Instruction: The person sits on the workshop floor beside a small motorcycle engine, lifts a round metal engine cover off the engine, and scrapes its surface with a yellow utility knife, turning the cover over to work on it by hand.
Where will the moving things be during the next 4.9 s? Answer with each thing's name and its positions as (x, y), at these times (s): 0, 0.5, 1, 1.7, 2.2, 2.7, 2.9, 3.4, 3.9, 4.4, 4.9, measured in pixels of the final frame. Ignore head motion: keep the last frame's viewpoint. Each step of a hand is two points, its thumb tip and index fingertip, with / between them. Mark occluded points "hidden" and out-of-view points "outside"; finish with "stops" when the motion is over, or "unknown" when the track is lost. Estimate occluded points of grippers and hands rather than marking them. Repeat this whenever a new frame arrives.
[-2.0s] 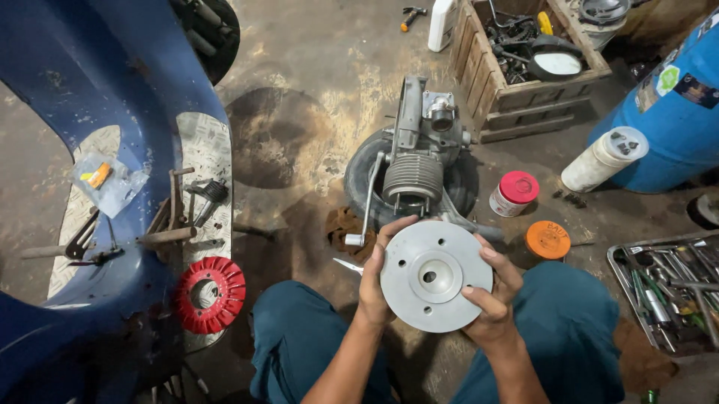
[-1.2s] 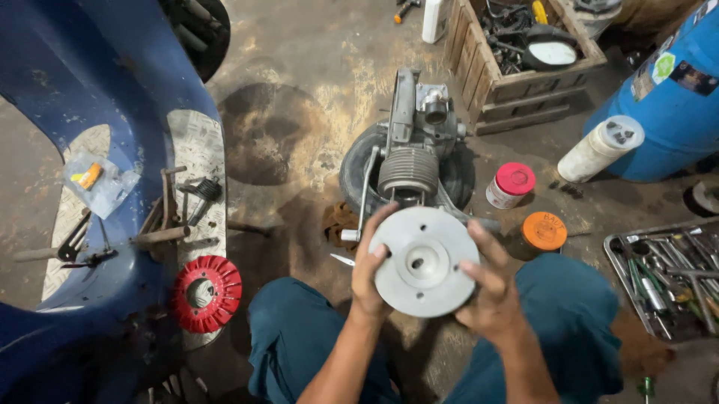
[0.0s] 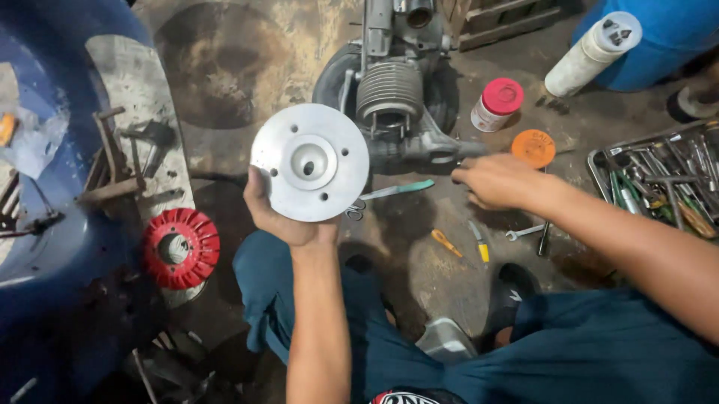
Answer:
round silver metal engine cover: (310, 163) (355, 146) (389, 132) (424, 124) (415, 126) (410, 122) (407, 121) (410, 122) (420, 134) (433, 145) (434, 147)
yellow utility knife: (480, 242) (475, 239) (561, 13) (588, 65) (532, 78) (510, 79) (510, 82) (511, 83) (549, 85) (559, 87) (562, 102)
left hand: (249, 172)/(268, 143) (297, 151)/(323, 117) (314, 123)/(356, 76) (350, 112)/(389, 51) (351, 117)/(387, 60) (352, 110)/(380, 53) (347, 108)/(381, 57) (351, 112)/(386, 59) (361, 114)/(409, 67) (381, 109)/(432, 78) (390, 113)/(442, 82)
right hand: (472, 197)/(468, 181) (435, 219)/(438, 223) (539, 33)/(520, 28) (484, 87)/(496, 43) (472, 89)/(474, 56) (446, 81)/(457, 62) (448, 94)/(457, 64) (450, 100)/(458, 70) (477, 105)/(486, 70) (481, 119)/(481, 84) (484, 136)/(479, 110)

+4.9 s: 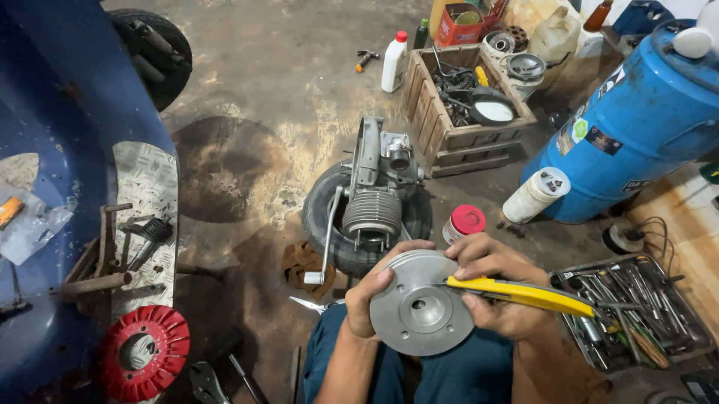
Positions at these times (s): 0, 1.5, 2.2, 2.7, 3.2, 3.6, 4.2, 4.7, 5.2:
yellow utility knife: (522, 294) (527, 294) (540, 282) (522, 260) (515, 265) (523, 258) (515, 250) (499, 241) (489, 249)
left hand: (386, 273)/(429, 245) (390, 276)/(433, 248) (397, 277)/(437, 251) (393, 275)/(431, 244) (397, 276)/(431, 245) (401, 277)/(437, 248) (409, 279)/(439, 246) (413, 275)/(440, 243) (410, 269)/(438, 242)
right hand: (465, 301)/(459, 280) (466, 301)/(460, 283) (480, 301)/(478, 286) (468, 286)/(481, 257) (456, 287)/(468, 263) (468, 286)/(476, 260) (462, 278)/(480, 242) (456, 282)/(456, 257) (447, 285)/(447, 262)

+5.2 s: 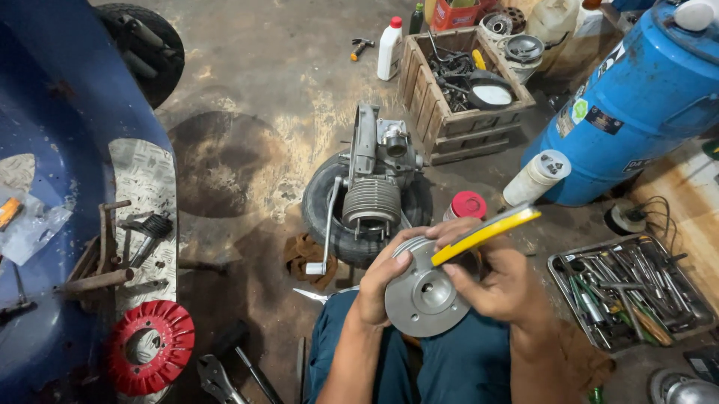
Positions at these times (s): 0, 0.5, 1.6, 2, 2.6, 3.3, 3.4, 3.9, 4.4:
yellow utility knife: (484, 232) (480, 227) (473, 227) (471, 234) (484, 228) (470, 236) (484, 227) (520, 224) (532, 232)
left hand: (406, 255)/(434, 228) (408, 253)/(433, 229) (407, 253)/(430, 234) (408, 254)/(436, 235) (414, 246)/(447, 228) (406, 255)/(434, 237) (418, 246)/(448, 225) (401, 263)/(439, 238) (399, 262)/(437, 236)
right hand: (443, 271)/(443, 247) (444, 265)/(438, 245) (443, 272)/(434, 251) (435, 271)/(430, 250) (437, 267)/(433, 247) (432, 274)/(428, 253) (436, 267)/(434, 248) (476, 269)/(475, 239) (474, 264)/(485, 232)

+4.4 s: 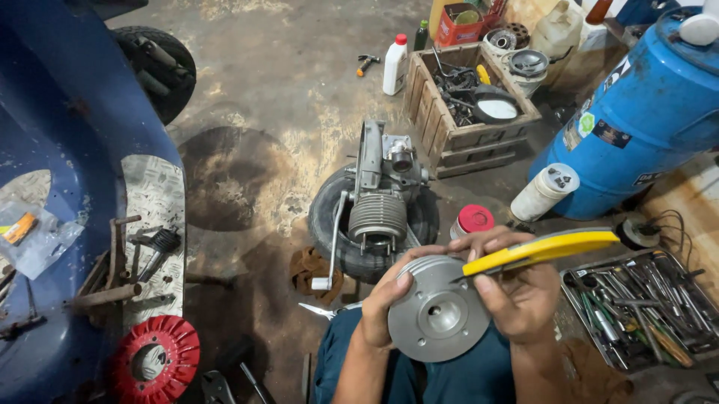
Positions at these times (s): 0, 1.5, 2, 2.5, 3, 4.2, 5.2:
round silver metal engine cover: (438, 310) (421, 280) (428, 283) (682, 356) outside (565, 296) (407, 276)
yellow utility knife: (539, 249) (520, 244) (535, 257) outside hidden outside (521, 275)
left hand: (404, 278)/(443, 252) (361, 247)/(394, 238) (369, 247)/(405, 238) (620, 267)/(663, 281) outside (500, 245)/(546, 246) (347, 249)/(395, 228)
right hand: (480, 281)/(491, 248) (462, 266)/(465, 249) (471, 269)/(478, 251) outside unknown

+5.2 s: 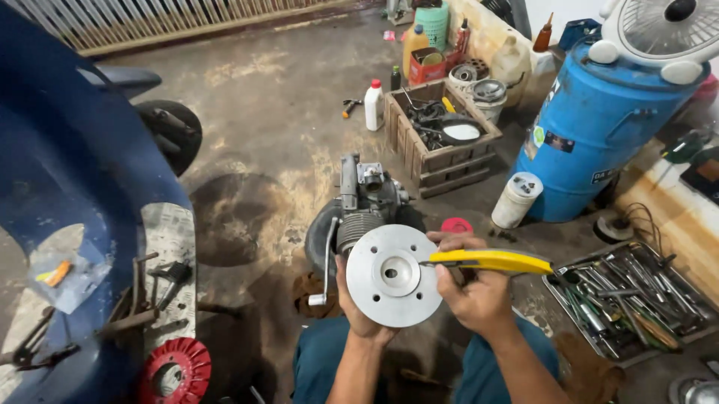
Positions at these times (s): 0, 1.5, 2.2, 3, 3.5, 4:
yellow utility knife: (491, 260) (445, 317) (448, 318) (441, 315) (485, 318) (460, 318)
right hand: (439, 274)/(445, 248) (416, 286)/(409, 273) (426, 289)/(418, 280) (421, 289)/(417, 279) (436, 293)/(428, 270) (418, 302)/(421, 278)

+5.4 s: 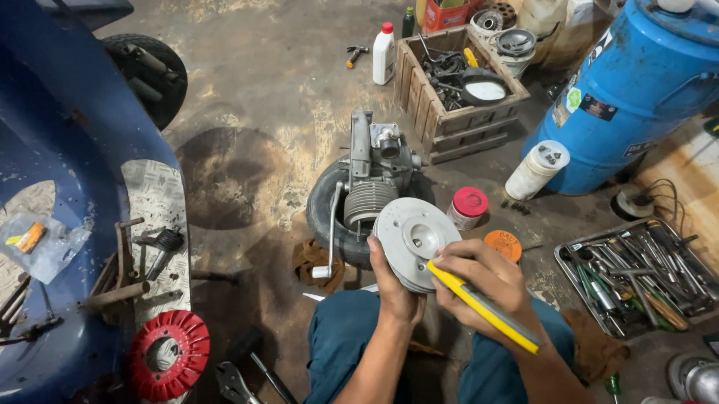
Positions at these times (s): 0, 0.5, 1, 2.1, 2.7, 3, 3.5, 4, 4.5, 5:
yellow utility knife: (484, 306) (493, 312) (495, 312) (494, 319) (557, 297) (547, 293) (539, 296) (504, 321) (515, 307) (501, 316)
left hand: (368, 244)/(399, 213) (371, 247)/(391, 213) (373, 251)/(387, 214) (360, 255)/(396, 219) (362, 254)/(400, 218) (363, 256)/(401, 220) (351, 246)/(401, 214) (351, 248)/(396, 215) (352, 252)/(391, 217) (354, 254)/(391, 218)
right hand: (438, 286)/(437, 264) (442, 285)/(445, 268) (441, 286)/(444, 270) (439, 294)/(436, 277) (488, 266)/(511, 247) (485, 259)/(507, 244) (468, 271)/(485, 253) (436, 296)/(448, 278) (449, 283)/(462, 270) (435, 294)/(446, 278)

